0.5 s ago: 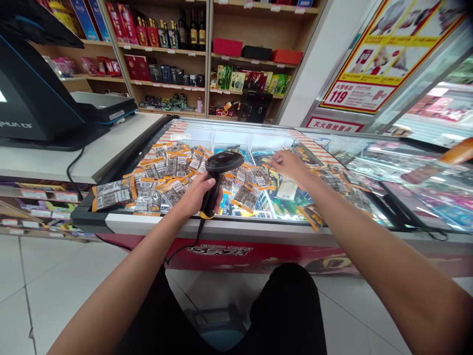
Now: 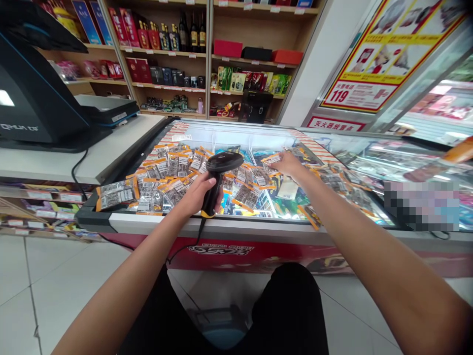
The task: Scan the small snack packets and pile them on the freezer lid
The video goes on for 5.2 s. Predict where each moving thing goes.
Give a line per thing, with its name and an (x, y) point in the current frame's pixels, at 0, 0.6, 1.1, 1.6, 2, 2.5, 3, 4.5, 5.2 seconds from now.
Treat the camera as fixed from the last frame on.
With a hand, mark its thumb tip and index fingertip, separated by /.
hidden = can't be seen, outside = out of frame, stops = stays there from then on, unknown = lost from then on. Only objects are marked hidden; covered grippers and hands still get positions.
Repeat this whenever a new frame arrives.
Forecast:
black handheld barcode scanner: (217, 177) (223, 185) (219, 180) (221, 179) (220, 180) (216, 178) (212, 175) (215, 175) (222, 169)
orange-edged snack packet: (272, 161) (257, 153) (253, 176) (253, 176) (253, 176) hidden hidden hidden hidden
orange-edged snack packet: hidden hidden hidden (282, 156) (275, 159) (261, 159) (252, 173) hidden hidden
left hand: (217, 178)/(224, 178) (222, 186)/(230, 190) (221, 181)/(221, 185) (222, 181)/(224, 186) (222, 181)/(223, 187) (212, 177)/(230, 179) (208, 174)/(223, 173) (213, 176)/(223, 175) (222, 166)/(233, 174)
right hand: (268, 166)/(273, 161) (255, 147)/(263, 139) (248, 156)/(251, 152) (275, 155)/(277, 152) (262, 158)/(272, 158) (259, 149)/(254, 154) (253, 158)/(255, 160) unknown

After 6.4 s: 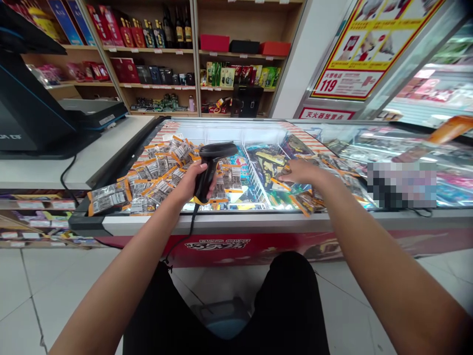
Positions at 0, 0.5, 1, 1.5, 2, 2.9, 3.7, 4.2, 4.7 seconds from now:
black handheld barcode scanner: (211, 165) (220, 178) (221, 182) (221, 182) (221, 184) (220, 183) (216, 173) stops
orange-edged snack packet: (285, 177) (270, 163) (254, 157) (254, 158) (256, 158) (262, 158) (243, 176) hidden hidden
left hand: (209, 163)/(223, 167) (219, 177)/(230, 184) (220, 180)/(232, 187) (220, 183)/(230, 188) (218, 185)/(231, 189) (218, 183)/(229, 187) (215, 174)/(226, 177) (217, 176)/(228, 178) (217, 178)/(229, 178)
right hand: (277, 179)/(285, 174) (264, 154)/(267, 147) (248, 148)/(251, 139) (247, 148)/(252, 139) (250, 149)/(252, 140) (257, 149)/(260, 141) (242, 178)/(246, 171) (277, 192)/(284, 190) (253, 201)/(254, 180)

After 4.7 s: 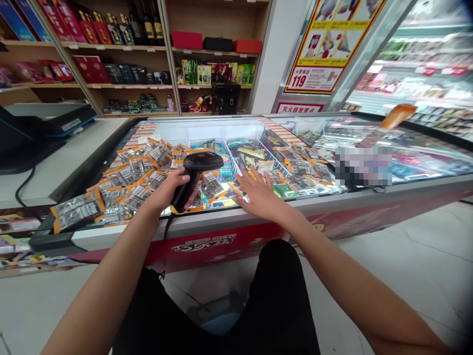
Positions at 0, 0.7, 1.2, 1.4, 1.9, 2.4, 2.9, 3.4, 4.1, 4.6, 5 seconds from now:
orange-edged snack packet: (242, 190) (241, 155) (236, 153) (234, 153) (224, 168) hidden hidden hidden hidden hidden hidden
orange-edged snack packet: hidden hidden hidden hidden hidden (273, 179) (251, 158) (239, 154) hidden hidden hidden
orange-edged snack packet: hidden hidden hidden hidden hidden hidden hidden hidden (295, 174) (267, 180) (256, 163)
left hand: (193, 177)/(207, 177) (194, 178)/(210, 180) (197, 182)/(212, 187) (198, 183)/(211, 187) (193, 177)/(208, 180) (193, 178)/(209, 180) (194, 177)/(210, 179) (196, 182)/(211, 186) (194, 179)/(210, 182) (194, 179)/(211, 181) (194, 181)/(211, 184)
right hand: (235, 196)/(235, 176) (239, 145)/(237, 156) unknown

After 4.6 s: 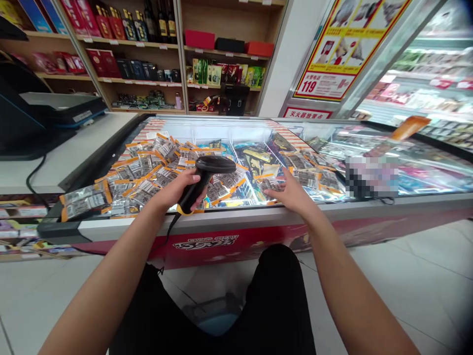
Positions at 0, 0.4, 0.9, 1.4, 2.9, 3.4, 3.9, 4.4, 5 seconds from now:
black handheld barcode scanner: (204, 177) (206, 179) (207, 182) (204, 180) (209, 188) (199, 169) (192, 163) (192, 164) (206, 181)
orange-edged snack packet: (273, 183) (264, 165) (246, 158) hidden hidden hidden hidden hidden hidden
orange-edged snack packet: (307, 178) (307, 178) (307, 178) (307, 178) (250, 158) (233, 176) (230, 175) (230, 175) hidden
orange-edged snack packet: hidden hidden hidden hidden hidden hidden (297, 161) (269, 160) (245, 154)
left hand: (204, 177)/(218, 180) (204, 179)/(219, 184) (206, 182)/(220, 189) (204, 179)/(219, 184) (205, 189)/(219, 193) (197, 171)/(213, 172) (189, 164)/(203, 165) (191, 165)/(206, 167) (204, 182)/(219, 187)
right hand: (261, 190)/(270, 174) (258, 158)/(262, 154) (242, 153)/(243, 147) (246, 165)/(254, 161) (247, 157)/(255, 141) (231, 167)/(236, 162) (283, 166)/(288, 163) (257, 163)/(267, 155) (237, 143)/(246, 143)

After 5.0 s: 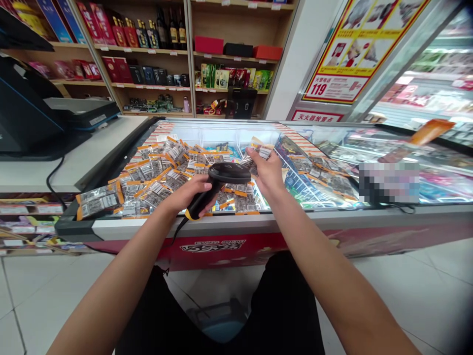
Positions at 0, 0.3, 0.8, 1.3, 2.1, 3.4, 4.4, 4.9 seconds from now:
black handheld barcode scanner: (216, 184) (217, 185) (217, 185) (217, 184) (213, 178) (261, 150) (257, 151) (244, 138)
orange-edged snack packet: (255, 158) (253, 155) (253, 155) (253, 156) (238, 174) hidden hidden hidden
orange-edged snack packet: hidden hidden hidden hidden hidden (317, 147) (267, 157) (247, 168)
left hand: (214, 185)/(228, 191) (215, 188)/(226, 193) (218, 187)/(229, 189) (218, 187)/(228, 190) (214, 181)/(224, 182) (268, 145)/(265, 157) (263, 146)/(260, 154) (247, 125)/(251, 139)
right hand: (246, 147)/(256, 146) (241, 145)/(250, 147) (245, 143)/(252, 147) (248, 141)/(251, 147) (240, 162)/(245, 160) (318, 133)/(318, 138) (268, 144)/(268, 152) (250, 160)/(251, 169)

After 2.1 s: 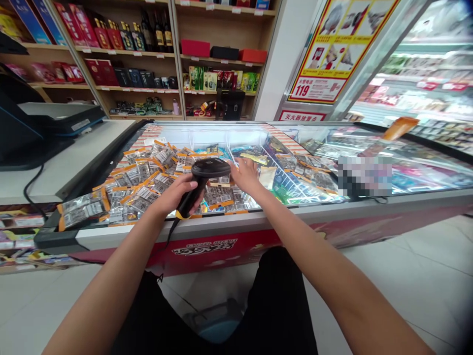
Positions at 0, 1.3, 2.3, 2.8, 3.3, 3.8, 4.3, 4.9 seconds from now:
black handheld barcode scanner: (200, 180) (245, 151) (243, 153) (229, 140) (233, 146) (242, 153) (252, 165) (250, 162)
orange-edged snack packet: hidden (299, 146) (254, 157) (236, 169) hidden hidden hidden hidden
orange-edged snack packet: hidden hidden hidden hidden (286, 162) (277, 150) (272, 144) (269, 145)
left hand: (200, 183)/(212, 184) (251, 146)/(250, 157) (247, 148)/(246, 155) (231, 128)/(237, 140) (239, 135)/(238, 147) (250, 149)/(247, 154) (261, 164)/(256, 170) (258, 161)/(254, 166)
right hand: (229, 163)/(233, 161) (299, 133)/(300, 137) (254, 144)/(255, 153) (238, 161)/(239, 170) (268, 160)/(272, 160) (268, 153)/(272, 150) (275, 135)/(264, 143) (267, 140)/(260, 147)

